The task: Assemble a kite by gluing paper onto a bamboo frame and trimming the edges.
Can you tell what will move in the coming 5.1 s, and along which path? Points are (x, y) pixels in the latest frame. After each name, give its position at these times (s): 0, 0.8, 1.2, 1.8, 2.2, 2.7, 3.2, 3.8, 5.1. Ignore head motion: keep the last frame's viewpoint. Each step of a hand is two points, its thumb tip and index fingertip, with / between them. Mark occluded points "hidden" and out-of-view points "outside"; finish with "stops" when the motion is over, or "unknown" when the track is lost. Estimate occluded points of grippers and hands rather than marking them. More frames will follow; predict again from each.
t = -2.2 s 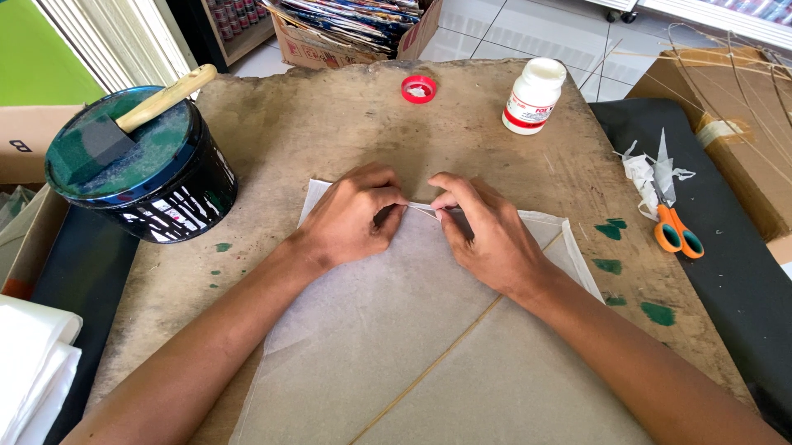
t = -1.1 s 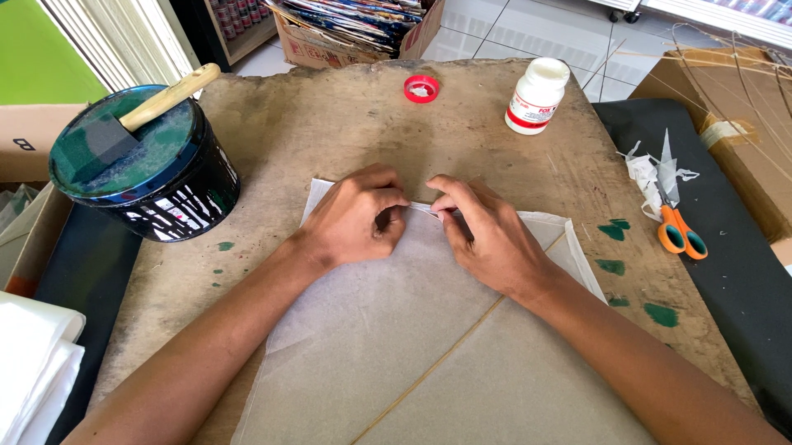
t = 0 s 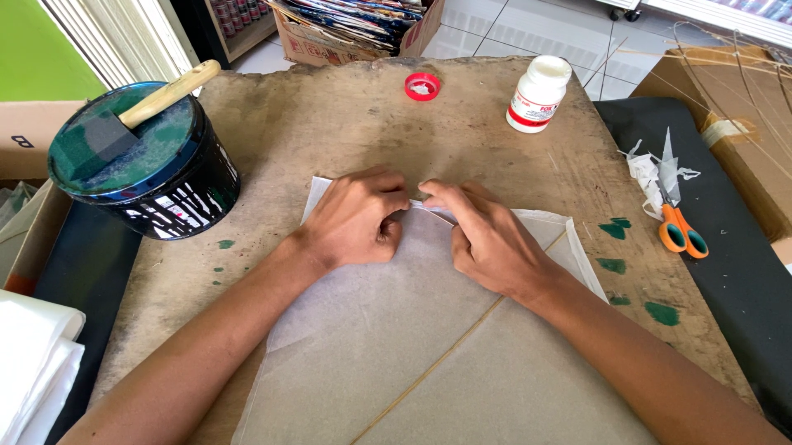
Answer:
white paper kite with bamboo frame: (431, 345) (427, 342) (427, 344) (430, 334) (428, 332) (428, 327) (430, 326) (435, 326) (436, 329)
left hand: (383, 218)/(395, 218) (394, 226)/(401, 222) (396, 220)/(396, 223) (394, 218)/(403, 214) (444, 223)/(431, 204) (463, 218)/(464, 212) (463, 218)/(469, 207) (461, 219)/(469, 207) (462, 218)/(461, 213)
right hand: (462, 219)/(419, 186) (460, 225)/(418, 181) (459, 223)/(422, 176) (501, 195)/(468, 130) (534, 230)/(513, 164) (515, 224)/(502, 170) (514, 221)/(504, 177) (519, 222)/(507, 183) (518, 222)/(504, 195)

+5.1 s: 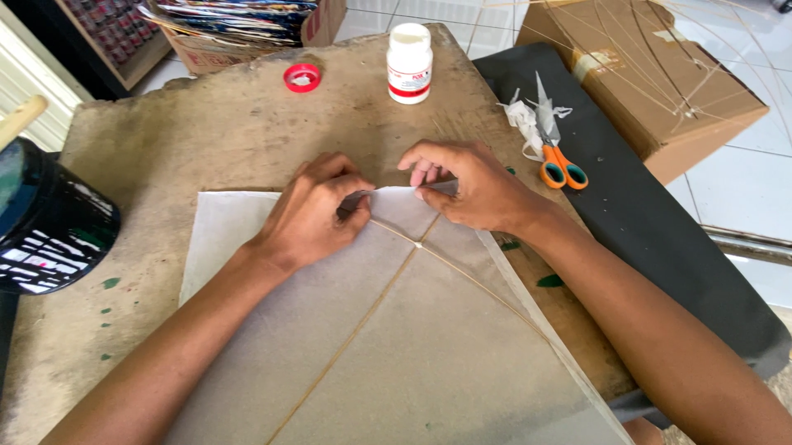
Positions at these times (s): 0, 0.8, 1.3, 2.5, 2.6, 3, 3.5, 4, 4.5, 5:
left hand: (370, 202)/(368, 197) (370, 197)/(365, 202) (368, 196)/(362, 204) (355, 206)/(369, 203) (353, 208)/(369, 204) (353, 210)/(355, 221) (360, 211)/(358, 224) (361, 216)/(364, 219) (367, 219)/(381, 209) (386, 225)/(375, 220)
right hand: (422, 194)/(400, 171) (439, 206)/(402, 178) (455, 207)/(412, 191) (465, 206)/(417, 190) (463, 205)/(417, 191) (459, 206)/(416, 188) (445, 215)/(375, 176) (449, 205)/(393, 163) (460, 191)/(409, 141) (474, 206)/(416, 154)

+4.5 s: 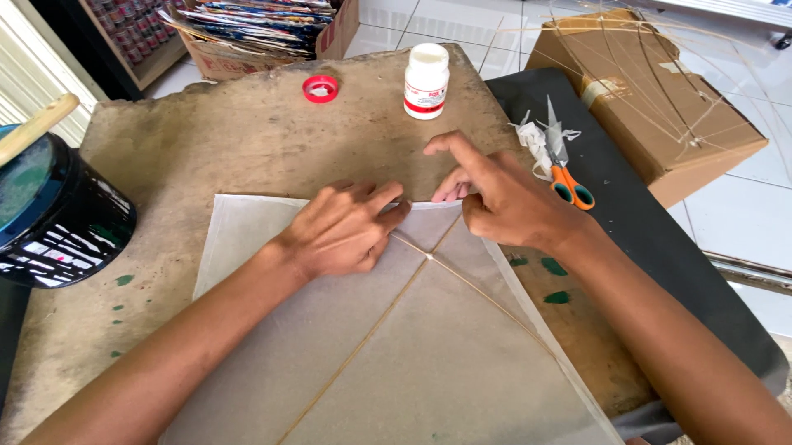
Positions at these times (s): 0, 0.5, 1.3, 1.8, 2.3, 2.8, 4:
left hand: (379, 226)/(393, 217) (396, 233)/(386, 227) (427, 228)/(431, 220) (424, 230)/(431, 222) (425, 231)/(440, 217) (422, 234)/(444, 217) (424, 235)/(447, 220)
right hand: (471, 203)/(425, 153) (484, 218)/(431, 165) (468, 211)/(442, 154) (470, 212)/(442, 156) (474, 213)/(441, 161) (471, 210)/(450, 184) (470, 208)/(458, 203)

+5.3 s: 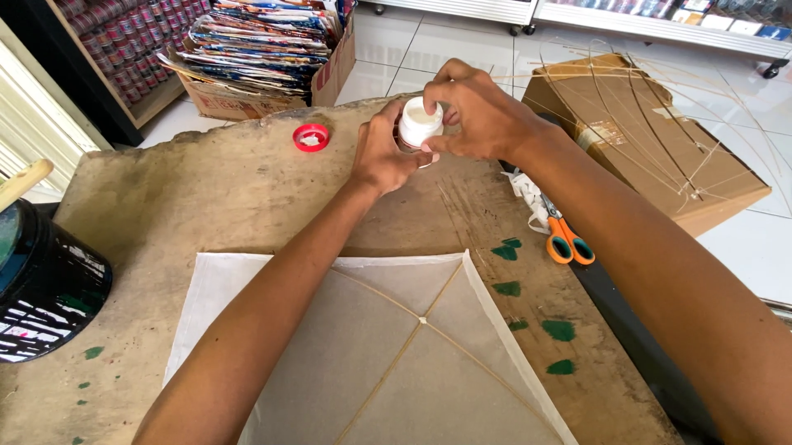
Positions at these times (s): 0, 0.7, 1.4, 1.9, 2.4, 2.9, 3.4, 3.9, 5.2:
left hand: (438, 158)/(421, 105) (435, 157)/(421, 108) (435, 157)/(420, 107) (435, 149)/(413, 104) (434, 154)/(415, 110) (434, 156)/(417, 110) (437, 151)/(411, 103) (434, 217)/(441, 204) (443, 255)/(447, 237)
right hand: (427, 150)/(433, 124) (429, 151)/(440, 126) (429, 149)/(438, 123) (430, 154)/(443, 115) (444, 129)/(436, 112) (444, 129)/(437, 117) (449, 159)/(447, 124) (486, 249)/(465, 230) (482, 258)/(464, 234)

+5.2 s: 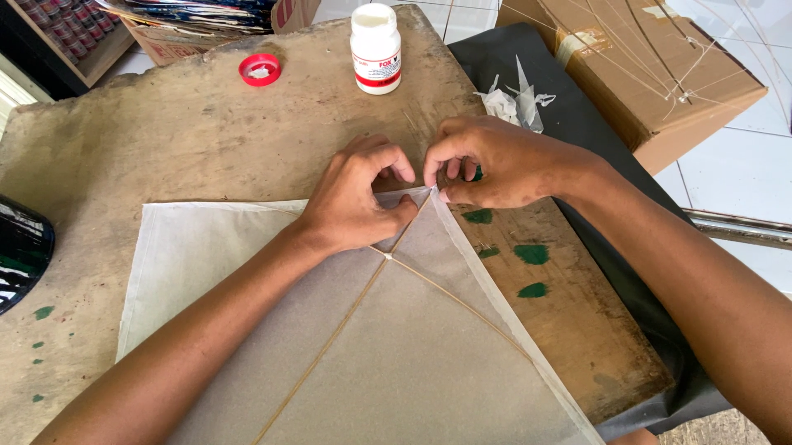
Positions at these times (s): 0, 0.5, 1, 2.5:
left hand: (407, 200)/(409, 180) (408, 199)/(409, 179) (408, 201)/(409, 181) (414, 203)/(430, 196)
right hand: (447, 199)/(428, 175) (441, 191)/(430, 185) (441, 190)/(430, 177) (455, 190)/(422, 135)

